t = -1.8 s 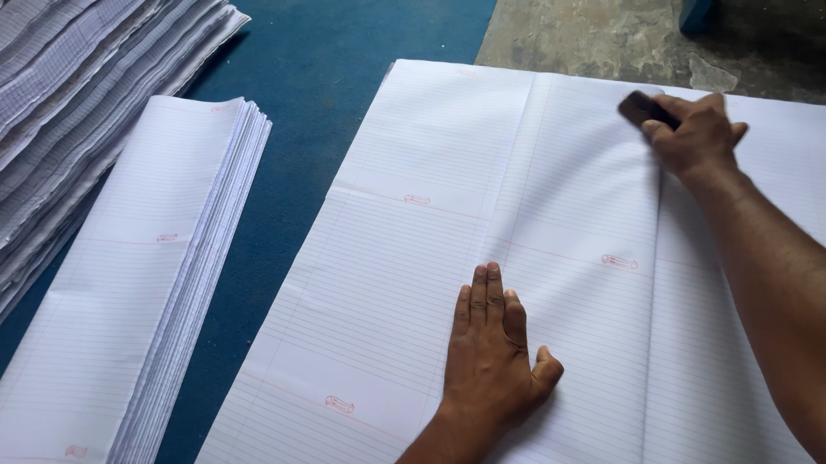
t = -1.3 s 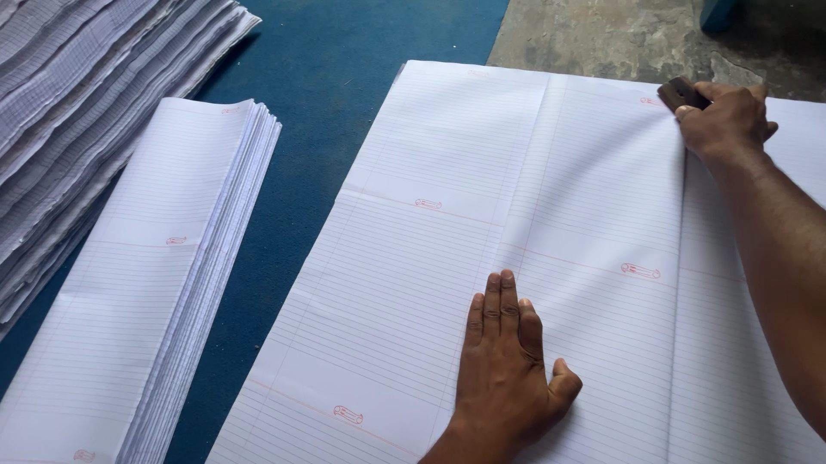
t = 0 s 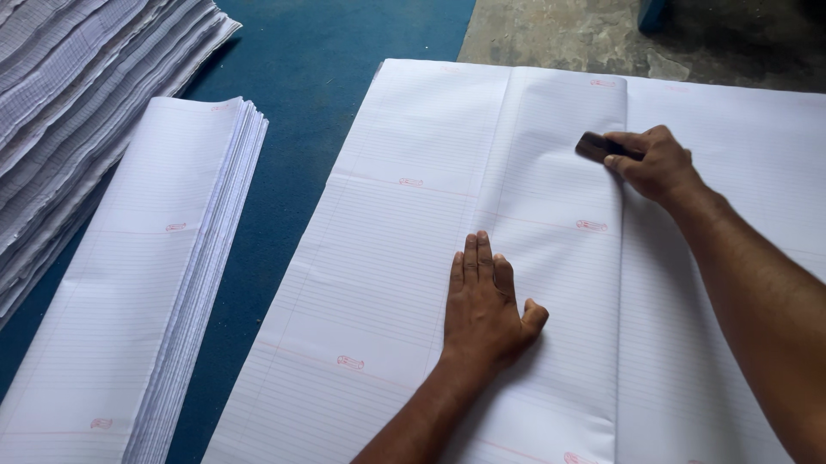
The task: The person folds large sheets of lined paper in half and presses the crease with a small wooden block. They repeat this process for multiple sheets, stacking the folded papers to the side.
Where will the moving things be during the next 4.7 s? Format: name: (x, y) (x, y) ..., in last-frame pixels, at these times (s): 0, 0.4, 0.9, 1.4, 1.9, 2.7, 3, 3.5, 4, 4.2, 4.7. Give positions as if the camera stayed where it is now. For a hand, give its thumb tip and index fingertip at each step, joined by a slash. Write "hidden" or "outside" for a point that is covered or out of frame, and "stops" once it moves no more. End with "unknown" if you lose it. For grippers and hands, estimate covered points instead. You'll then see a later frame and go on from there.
small dark wooden block: (603, 148) (598, 181) (597, 229) (596, 284) (597, 333) (590, 423) (588, 454) outside outside outside outside
folded bundle of lined paper: (552, 251) (552, 258) (553, 280) (550, 304) (538, 342) (534, 371) (536, 377) (538, 380) (530, 393) (531, 405) (537, 415)
left hand: (528, 304)/(488, 248) (529, 300)/(489, 248) (533, 297)/(494, 247) (529, 294)/(501, 245) (513, 370)/(479, 306) (505, 414)/(466, 341) (505, 412)/(466, 340) (503, 409)/(466, 337) (443, 453)/(421, 438) outside outside
right hand: (605, 163)/(608, 140) (602, 197)/(601, 174) (602, 244)/(602, 219) (600, 303)/(599, 272) (601, 353)/(600, 318) (593, 450)/(594, 406) outside/(589, 432) outside outside outside outside

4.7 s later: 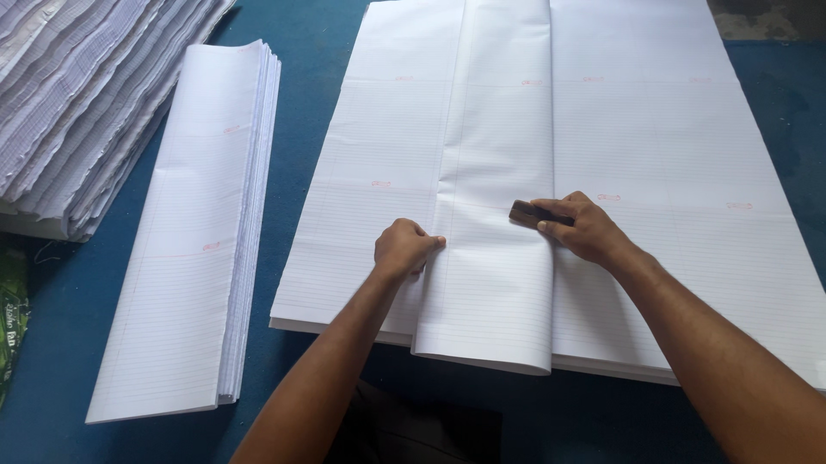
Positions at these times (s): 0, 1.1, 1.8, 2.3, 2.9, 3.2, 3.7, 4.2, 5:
small dark wooden block: (534, 215) (535, 241) (532, 271) (532, 302) (529, 326) (529, 332) (530, 347) (544, 383) (803, 281)
left hand: (443, 241)/(428, 254) (443, 240)/(428, 246) (441, 238)/(426, 242) (441, 239)/(424, 242) stops
right hand: (538, 224)/(532, 207) (538, 254)/(536, 232) (535, 286)/(532, 262) (535, 316)/(529, 290) (536, 339)/(526, 314) (538, 346)/(523, 320) (538, 359)/(518, 332) (557, 390)/(532, 365) (812, 276)/(812, 246)

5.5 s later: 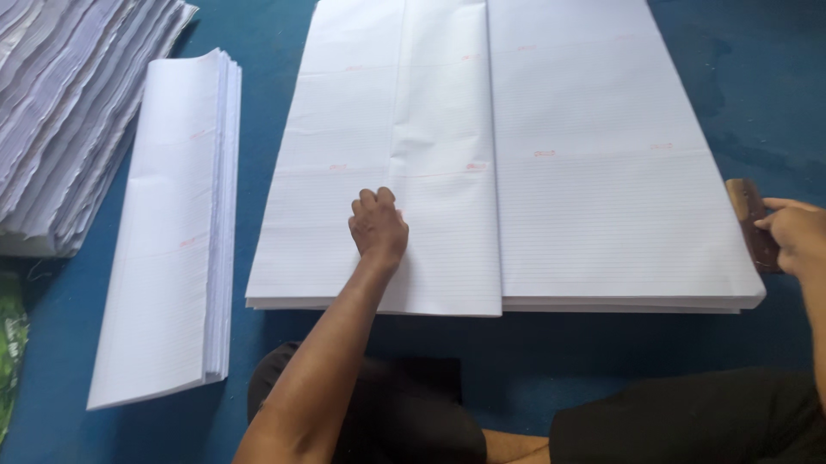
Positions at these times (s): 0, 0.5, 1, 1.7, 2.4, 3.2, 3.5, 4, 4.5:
folded bundle of lined paper: (441, 135) (441, 135) (440, 137) (434, 131) (382, 149) (362, 153) stops
left hand: (397, 213)/(389, 204) (501, 216)/(473, 191) (497, 187)/(472, 153) (465, 133)/(456, 126) (370, 94)/(369, 105) (324, 178)/(310, 175) (329, 185)/(314, 180) (329, 189)/(311, 178) (322, 189)/(310, 175)
right hand: (761, 221)/(761, 204) (749, 241)/(754, 220) (699, 183)/(708, 164) (540, 184)/(543, 166) (409, 179)/(417, 196) (392, 208)/(412, 208) (385, 201)/(404, 217) (380, 198)/(404, 202) (381, 200)/(397, 189)

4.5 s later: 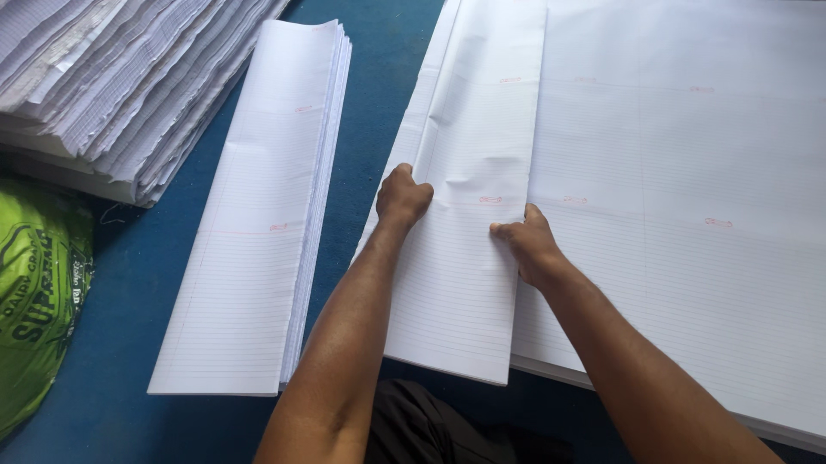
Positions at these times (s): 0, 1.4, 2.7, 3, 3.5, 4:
folded bundle of lined paper: (475, 168) (255, 190) (265, 204) (267, 203) (270, 195) (270, 195)
left hand: (423, 193)/(410, 175) (220, 218)/(209, 207) (241, 237)/(223, 249) (241, 241)/(228, 250) (249, 224)/(210, 207) (363, 183)/(351, 155)
right hand: (495, 223)/(509, 211) (276, 236)/(297, 220) (278, 271)/(331, 261) (286, 274)/(331, 264) (309, 241)/(344, 231) (399, 218)/(411, 204)

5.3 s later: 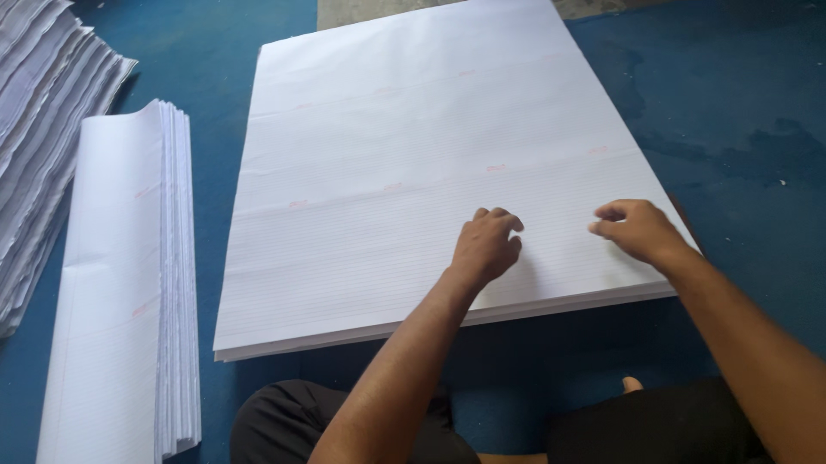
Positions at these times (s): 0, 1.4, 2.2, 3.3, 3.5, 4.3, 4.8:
bunch of large lined paper sheets: (426, 161) (412, 169) (411, 169) (405, 176) stops
left hand: (514, 240)/(518, 232) (626, 305)/(632, 254) (630, 309)/(633, 252) (591, 190)/(591, 201) (587, 186)/(595, 197) (591, 184)/(601, 195) (592, 181)/(600, 194)
right hand: (591, 229)/(601, 215) (673, 245)/(681, 243) (677, 242)/(681, 241) (639, 249)/(663, 265) (645, 251)/(660, 268) (685, 247)/(682, 233) (682, 242)/(685, 267)

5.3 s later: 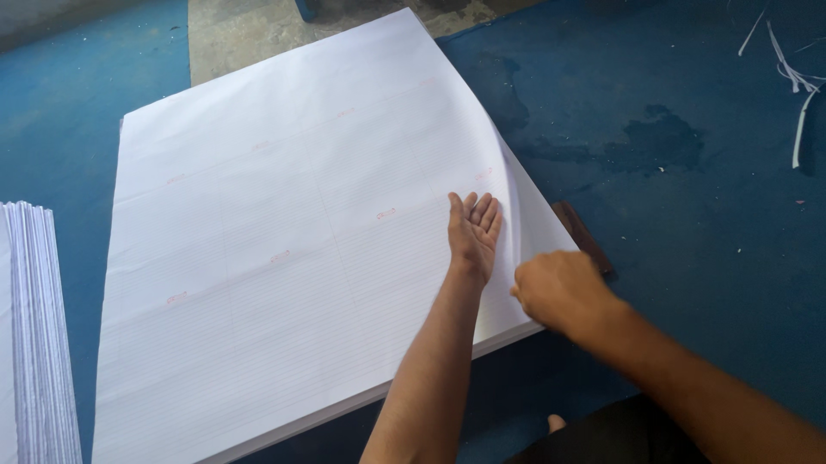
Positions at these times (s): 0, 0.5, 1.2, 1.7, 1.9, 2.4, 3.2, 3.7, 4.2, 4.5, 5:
left hand: (451, 198)/(475, 197) (426, 172)/(452, 174) (406, 158)/(435, 161) (465, 136)/(455, 143) (470, 137)/(462, 144) (468, 145)/(477, 154) (466, 156)/(454, 128) (482, 139)/(469, 141) (479, 142)/(468, 142) (478, 145)/(468, 143) (479, 158)/(454, 131)
right hand: (514, 293)/(535, 296) (551, 306)/(580, 310) (560, 311)/(588, 318) (558, 304)/(586, 312) stops

